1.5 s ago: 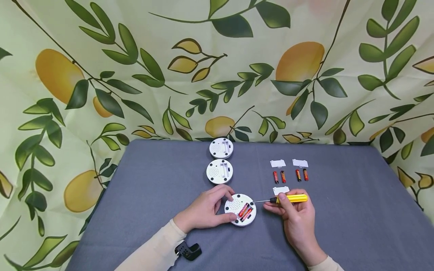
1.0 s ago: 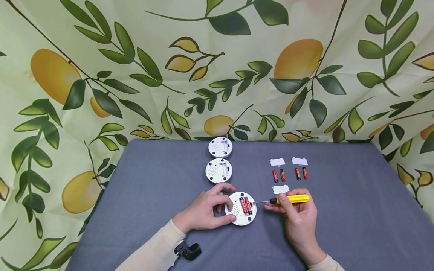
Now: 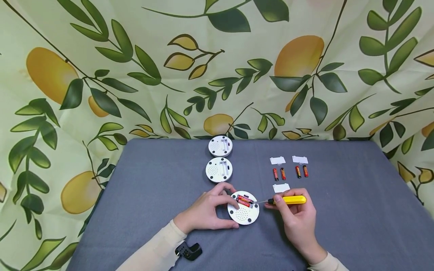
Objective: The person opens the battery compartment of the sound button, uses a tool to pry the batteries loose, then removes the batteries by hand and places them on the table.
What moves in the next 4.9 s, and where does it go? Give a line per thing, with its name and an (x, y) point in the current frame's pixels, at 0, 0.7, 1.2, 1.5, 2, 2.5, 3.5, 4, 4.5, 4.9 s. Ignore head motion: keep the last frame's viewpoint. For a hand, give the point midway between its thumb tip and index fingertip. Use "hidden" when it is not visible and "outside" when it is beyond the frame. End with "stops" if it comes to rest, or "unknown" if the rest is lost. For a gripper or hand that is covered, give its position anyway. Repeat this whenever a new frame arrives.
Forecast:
yellow-handled screwdriver: (283, 200) (280, 201) (284, 199) (285, 197) (290, 196) (292, 189) (270, 206) (268, 211) stops
left hand: (240, 221) (241, 219) (240, 220) (241, 219) (241, 218) (241, 217) (241, 217) (241, 217) (240, 215) (237, 211)
right hand: (283, 200) (278, 200) (282, 196) (284, 194) (290, 192) (290, 182) (269, 200) (267, 205) (268, 206) (263, 203)

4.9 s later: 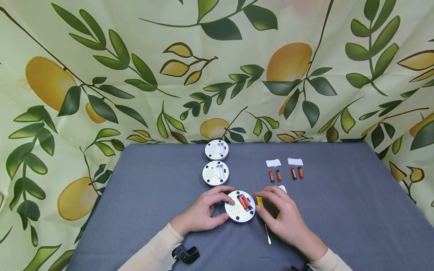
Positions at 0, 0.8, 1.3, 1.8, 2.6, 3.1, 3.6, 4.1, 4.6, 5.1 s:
red battery: (246, 201) (248, 206) (248, 206) (250, 206) (263, 198) (276, 199) (276, 202) (276, 203) (276, 203) hidden
right hand: (259, 204) (248, 212) (248, 210) (248, 216) (264, 202) (277, 204) (279, 209) (278, 210) (277, 207) (259, 208)

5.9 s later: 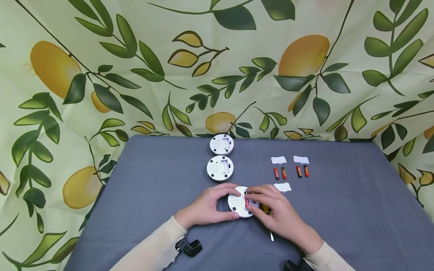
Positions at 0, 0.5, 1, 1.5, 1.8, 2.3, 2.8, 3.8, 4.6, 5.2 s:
round white sound button: (243, 202) (243, 202) (243, 202) (243, 203) (243, 203) (244, 202) (244, 202) (244, 202) (239, 200) (215, 190)
red battery: (247, 201) (247, 199) (247, 201) (250, 200) (253, 200) (266, 192) (288, 194) (290, 202) (289, 202) hidden
right hand: (248, 205) (247, 202) (248, 206) (251, 204) (253, 202) (269, 197) (291, 199) (291, 207) (291, 208) (224, 194)

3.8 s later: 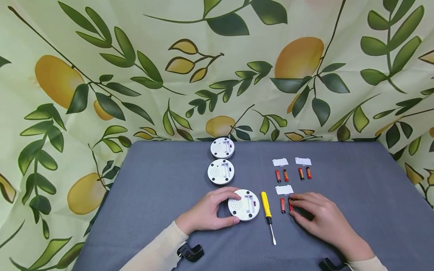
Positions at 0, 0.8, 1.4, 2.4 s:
round white sound button: (244, 205) (238, 203) (214, 193) (180, 170)
left hand: (243, 212) (237, 213) (214, 203) (182, 177)
right hand: (293, 210) (293, 211) (223, 197) (188, 173)

